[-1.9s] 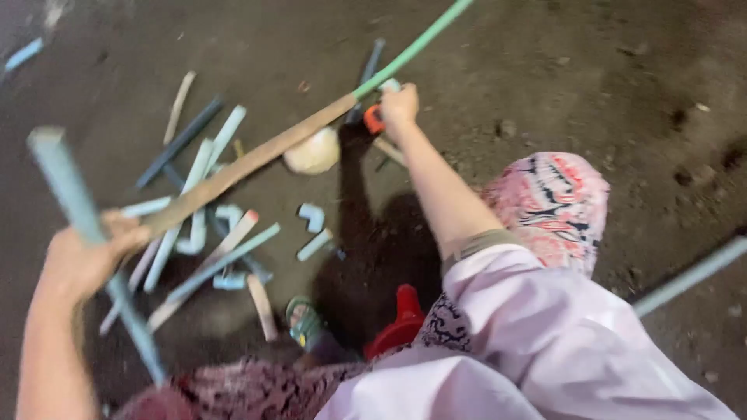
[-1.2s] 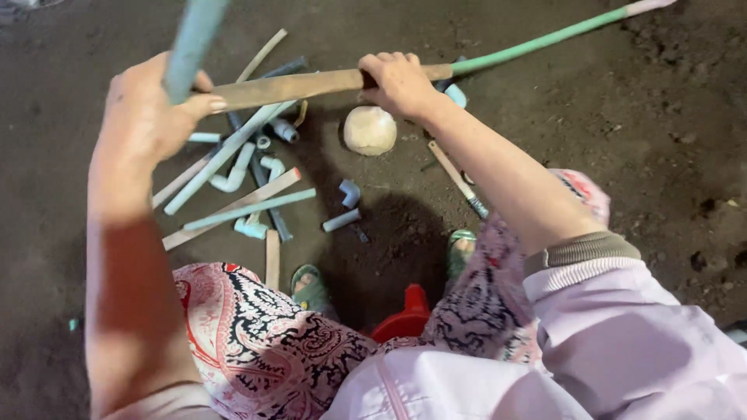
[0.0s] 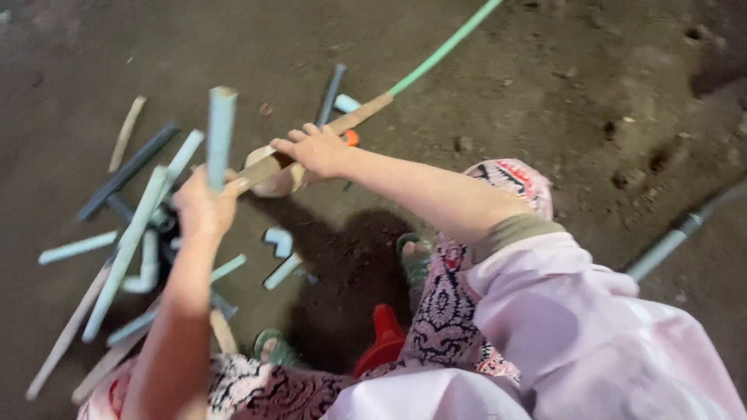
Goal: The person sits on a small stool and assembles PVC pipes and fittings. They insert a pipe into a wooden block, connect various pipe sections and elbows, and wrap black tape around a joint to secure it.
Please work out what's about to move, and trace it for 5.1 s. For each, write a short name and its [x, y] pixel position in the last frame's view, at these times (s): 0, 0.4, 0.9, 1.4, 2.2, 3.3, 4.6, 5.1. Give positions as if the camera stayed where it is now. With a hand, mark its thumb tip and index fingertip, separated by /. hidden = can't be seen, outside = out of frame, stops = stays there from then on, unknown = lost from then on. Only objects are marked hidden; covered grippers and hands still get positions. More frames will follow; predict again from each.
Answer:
long light blue PVC pipe: [217, 163] [190, 191] outside [35, 346] [12, 355] [38, 371] [34, 360] [25, 351]
long joined brown and green hose: [383, 100] [370, 108] [354, 101] [361, 101] [369, 102] [352, 106] [368, 124] [370, 122]
left hand: [244, 181]/[227, 178] [220, 200]/[198, 182] [87, 299]/[94, 282] [129, 275]/[126, 256] [137, 271]/[144, 251] [164, 229]/[157, 204] [177, 263]/[183, 237] [174, 261]/[186, 229]
right hand: [308, 187]/[276, 146] [266, 180]/[251, 165] [254, 151]/[236, 142] [247, 181]/[225, 155] [259, 192]/[240, 173] [246, 174]/[238, 162] [270, 209]/[255, 197] [264, 212]/[249, 193]

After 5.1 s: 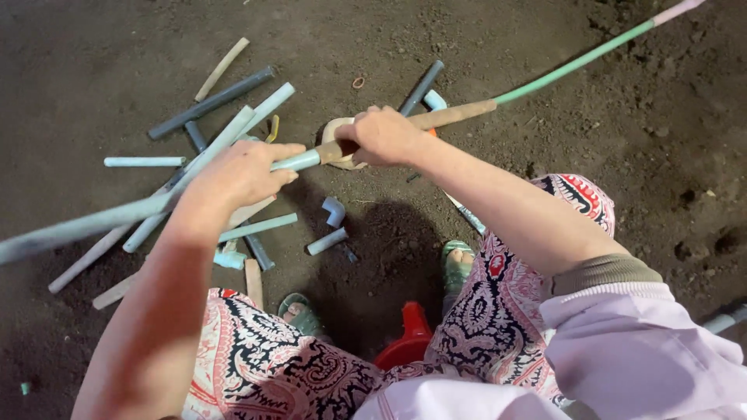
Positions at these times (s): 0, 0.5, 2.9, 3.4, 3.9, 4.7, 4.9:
long light blue PVC pipe: [152, 208] [181, 219] hidden hidden [329, 74] [340, 160] [332, 169]
long joined brown and green hose: [488, 106] [506, 105] hidden hidden outside [571, 29] [610, 18]
left hand: [291, 172]/[304, 149] [341, 168]/[334, 152] unknown
right hand: [357, 163]/[348, 141] [384, 118]/[381, 91] unknown

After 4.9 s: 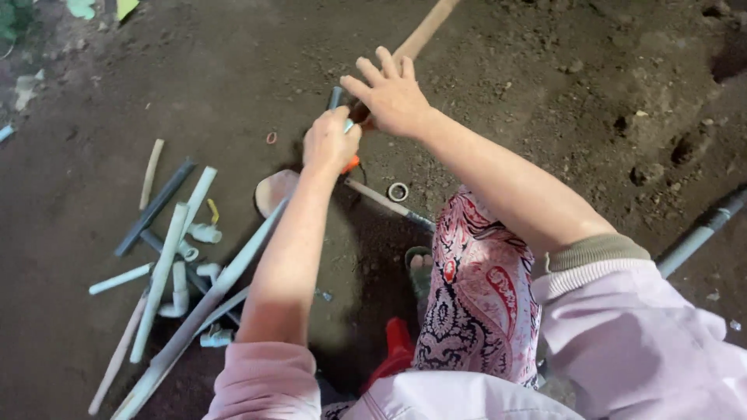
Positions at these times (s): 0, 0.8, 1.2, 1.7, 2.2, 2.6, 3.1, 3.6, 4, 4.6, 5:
long light blue PVC pipe: [239, 262] [154, 289] [137, 276] [110, 322] [117, 323] [108, 311] [109, 318] [99, 334] [105, 358] [108, 369] [97, 342]
long joined brown and green hose: [434, 21] [440, 24] [421, 39] [374, 62] [388, 62] [381, 69] [397, 65] [369, 67] [358, 68] [378, 69] [376, 57]
left hand: [353, 127]/[345, 125] [228, 250]/[219, 225] [210, 231]/[200, 216] [240, 210]/[226, 195] [229, 223]/[228, 207] [237, 214]/[219, 203] [236, 220]/[231, 205] [258, 207]/[227, 184] [245, 206]/[223, 205] [241, 231]/[229, 227] [247, 208]/[223, 201]
right hand: [365, 129]/[344, 79] [344, 139]/[348, 118] [324, 132]/[323, 128] [267, 163]/[267, 164] [297, 156]/[297, 147] [290, 165]/[293, 151] [294, 155]/[298, 149] [254, 180]/[263, 170] [258, 175]/[251, 170] [286, 172]/[283, 167] [279, 153]/[280, 150]

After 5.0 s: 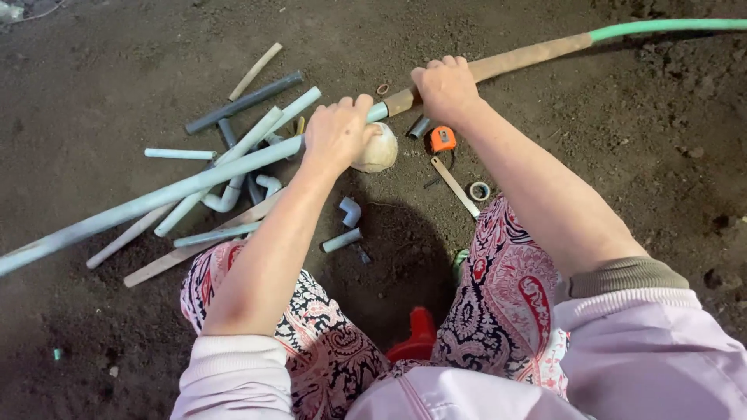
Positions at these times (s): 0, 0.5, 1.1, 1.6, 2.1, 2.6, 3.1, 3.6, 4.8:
long light blue PVC pipe: [196, 184] [204, 173] [215, 180] [214, 152] [224, 145] [248, 168] [308, 150] [349, 168] [462, 120]
long joined brown and green hose: [581, 41] [596, 35] [602, 34] [616, 59] [623, 59] [613, 48] [677, 37] [662, 78] hidden
left hand: [379, 129]/[362, 112] [356, 132]/[350, 116] [344, 145]/[328, 148] [355, 129]/[342, 115] [341, 124]/[332, 120] [334, 142]/[324, 136] [292, 178]/[278, 151] [339, 185]/[335, 174] [344, 175]/[336, 151]
right hand: [424, 95]/[427, 92] [436, 97]/[439, 85] [446, 90]/[445, 86] [457, 93]/[456, 91] [463, 95]/[461, 89] [462, 92]/[465, 87] [545, 78]/[549, 60] [441, 166]/[429, 134] [402, 151]/[395, 139]

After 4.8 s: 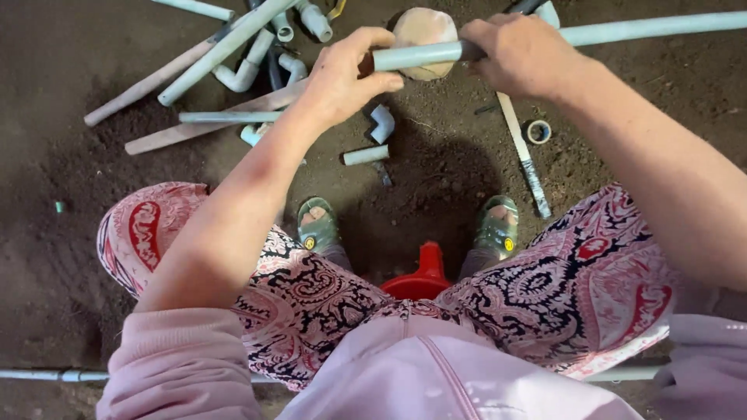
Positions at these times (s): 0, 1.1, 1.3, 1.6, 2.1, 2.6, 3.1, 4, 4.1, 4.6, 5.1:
long light blue PVC pipe: [584, 35] outside outside outside outside [669, 34] [643, 44] [637, 46] [635, 48] [643, 28] [635, 31]
brown hose piece with red inside: [228, 117] [228, 117] [215, 14] hidden outside [328, 128] [396, 79] [385, 94] [380, 79] hidden [211, 88]
left hand: [397, 82]/[395, 44] [301, 104]/[295, 73] [312, 104]/[299, 82] [298, 24]/outside outside [474, 90]/[454, 93] [472, 76]/[483, 49] [475, 78]/[477, 45] [475, 82]/[471, 57] [338, 40]/[336, 21] [363, 74]/[358, 59]
right hand: [478, 65]/[471, 45] [509, 42]/[510, 41] [515, 43]/[511, 38] [522, 42]/[522, 35] [556, 31]/[551, 29] [501, 75]/[493, 50] [498, 82]/[504, 60] [482, 85]/[503, 64] [481, 84]/[503, 66] [483, 78]/[485, 31] [480, 76]/[489, 45]

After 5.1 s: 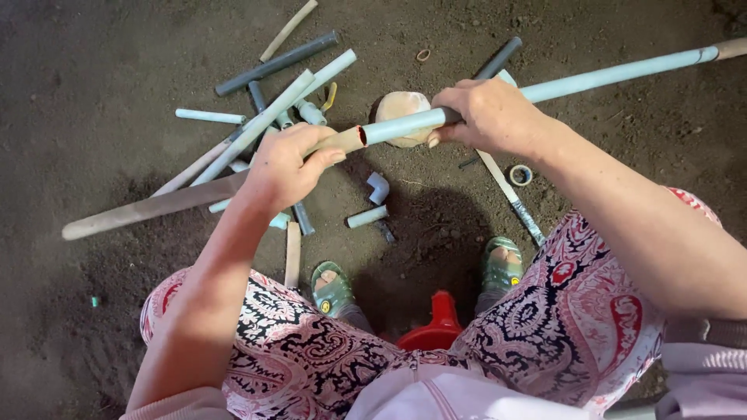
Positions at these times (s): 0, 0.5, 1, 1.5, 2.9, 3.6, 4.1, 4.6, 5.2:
long light blue PVC pipe: [546, 91] [544, 95] [563, 94] [549, 100] [707, 65] outside outside outside outside
long joined brown and green hose: [733, 48] [734, 46] outside hidden hidden hidden hidden hidden hidden
brown hose piece with red inside: [216, 190] [188, 210] [223, 189] [258, 186] [484, 126] [499, 104] [491, 95] [490, 66] [469, 80]
left hand: [340, 153]/[335, 142] [351, 158]/[344, 139] [395, 163]/[390, 136] [369, 175]/[364, 144] [395, 169]/[383, 142] [389, 136]/[385, 108] [384, 115]/[384, 116] [395, 88]/[380, 72] [380, 103]/[379, 96]
right hand: [437, 139]/[439, 116] [426, 143]/[441, 124] [437, 150]/[445, 132] [443, 136]/[442, 139] [496, 133]/[493, 133] [407, 134]/[412, 114] [411, 112]/[416, 109] [428, 93]/[428, 69] [408, 99]/[407, 88]

